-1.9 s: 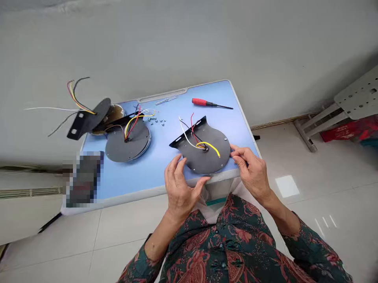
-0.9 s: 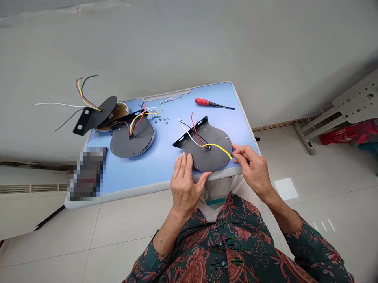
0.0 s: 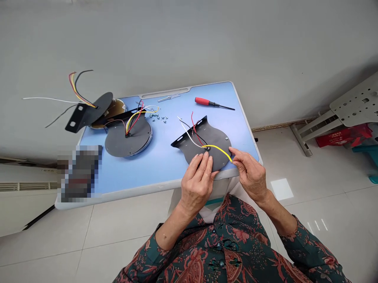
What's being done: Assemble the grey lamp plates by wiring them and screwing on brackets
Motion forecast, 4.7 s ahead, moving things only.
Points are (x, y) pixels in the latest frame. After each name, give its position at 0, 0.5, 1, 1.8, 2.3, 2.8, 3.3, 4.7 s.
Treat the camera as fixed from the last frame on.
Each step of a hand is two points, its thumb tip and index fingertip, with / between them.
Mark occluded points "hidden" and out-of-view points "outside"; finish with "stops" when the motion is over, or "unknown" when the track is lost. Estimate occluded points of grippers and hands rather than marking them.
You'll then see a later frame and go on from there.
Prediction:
right hand: (235, 161)/(228, 160) (233, 159)/(231, 163) (223, 160)/(221, 163) (229, 161)/(219, 164) (229, 161)/(224, 165) (229, 158)/(226, 164) (227, 160)/(233, 168) (235, 159)/(227, 164)

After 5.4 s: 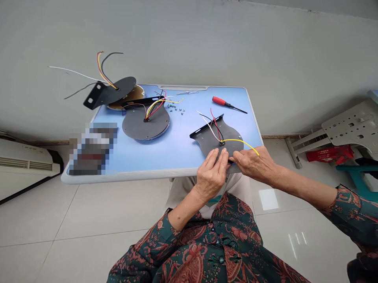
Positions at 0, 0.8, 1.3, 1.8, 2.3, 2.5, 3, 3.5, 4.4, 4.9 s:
right hand: (231, 157)/(242, 163) (247, 156)/(238, 159) (248, 155)/(240, 160) (240, 156)/(239, 161) (244, 155)/(241, 160) (244, 157)/(239, 162) (244, 159)/(240, 162) (243, 160)/(240, 164) (188, 108)/(185, 110) (249, 106)/(255, 104)

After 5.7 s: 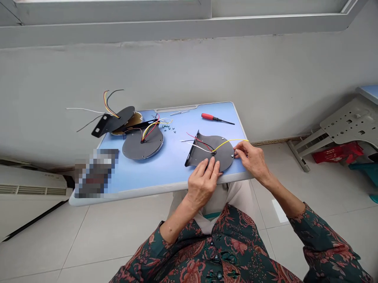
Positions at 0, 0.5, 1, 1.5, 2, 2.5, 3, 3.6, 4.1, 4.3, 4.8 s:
small silver screw: (234, 149) (243, 162) (233, 164) (233, 159) hidden hidden hidden hidden hidden hidden (221, 169)
left hand: (220, 172)/(220, 163) (206, 174)/(201, 166) (207, 171)/(195, 154) (207, 172)/(199, 158) (209, 171)/(207, 159) (216, 174)/(217, 165) (215, 172)/(218, 163) stops
right hand: (237, 151)/(235, 152) (243, 160)/(246, 162) (237, 164)/(235, 165) (238, 161)/(234, 160) (236, 163)/(230, 164) (234, 165)/(227, 163) (229, 136)/(229, 137) (225, 140)/(224, 140) (225, 140)/(224, 141) (229, 139)/(226, 140) (224, 166)/(221, 171)

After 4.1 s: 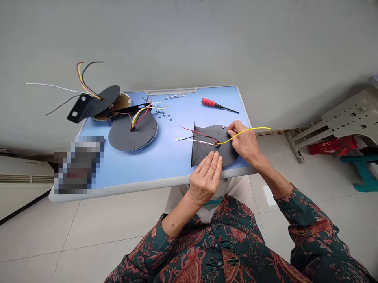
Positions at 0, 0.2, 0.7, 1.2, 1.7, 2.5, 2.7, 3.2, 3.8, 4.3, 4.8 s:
right hand: (230, 131)/(228, 132) (235, 130)/(232, 131) (229, 160)/(225, 166) (227, 160)/(224, 165) (227, 159)/(227, 166) (225, 164)/(229, 162) (229, 162)/(229, 164) (227, 160)/(226, 165) (228, 160)/(229, 166) (231, 161)/(226, 166) (227, 161)/(227, 166)

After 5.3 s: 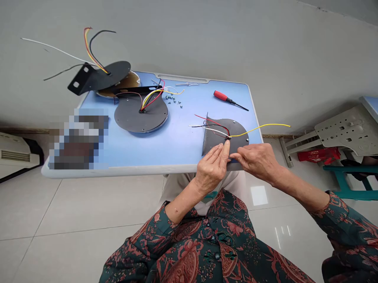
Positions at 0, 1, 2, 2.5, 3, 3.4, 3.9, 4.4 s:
left hand: (230, 158)/(233, 142) (233, 162)/(236, 144) (177, 108)/(181, 108) (172, 112)/(178, 114) (208, 162)/(216, 156) (226, 176)/(233, 167) (238, 169)/(246, 160) (239, 165)/(248, 159)
right hand: (232, 152)/(243, 159) (241, 144)/(250, 154) (240, 120)/(237, 121) (250, 147)/(244, 145) (229, 161)/(222, 161) (229, 168)/(224, 167) (244, 161)/(235, 161) (247, 161)/(236, 162)

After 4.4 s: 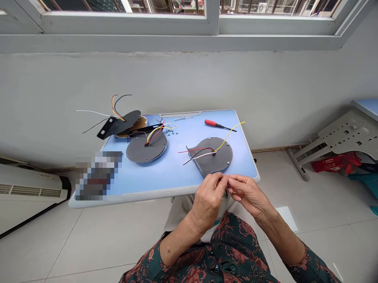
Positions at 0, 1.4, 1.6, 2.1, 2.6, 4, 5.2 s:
left hand: (223, 182)/(231, 176) (209, 170)/(212, 155) (209, 167)/(209, 152) (193, 172)/(196, 166) (208, 181)/(195, 157) (198, 164)/(205, 160) (197, 165)/(205, 155)
right hand: (228, 179)/(223, 180) (212, 170)/(211, 169) (208, 169)/(208, 169) (209, 164)/(207, 167) (208, 164)/(207, 169) (212, 165)/(207, 167) (213, 166)/(209, 166)

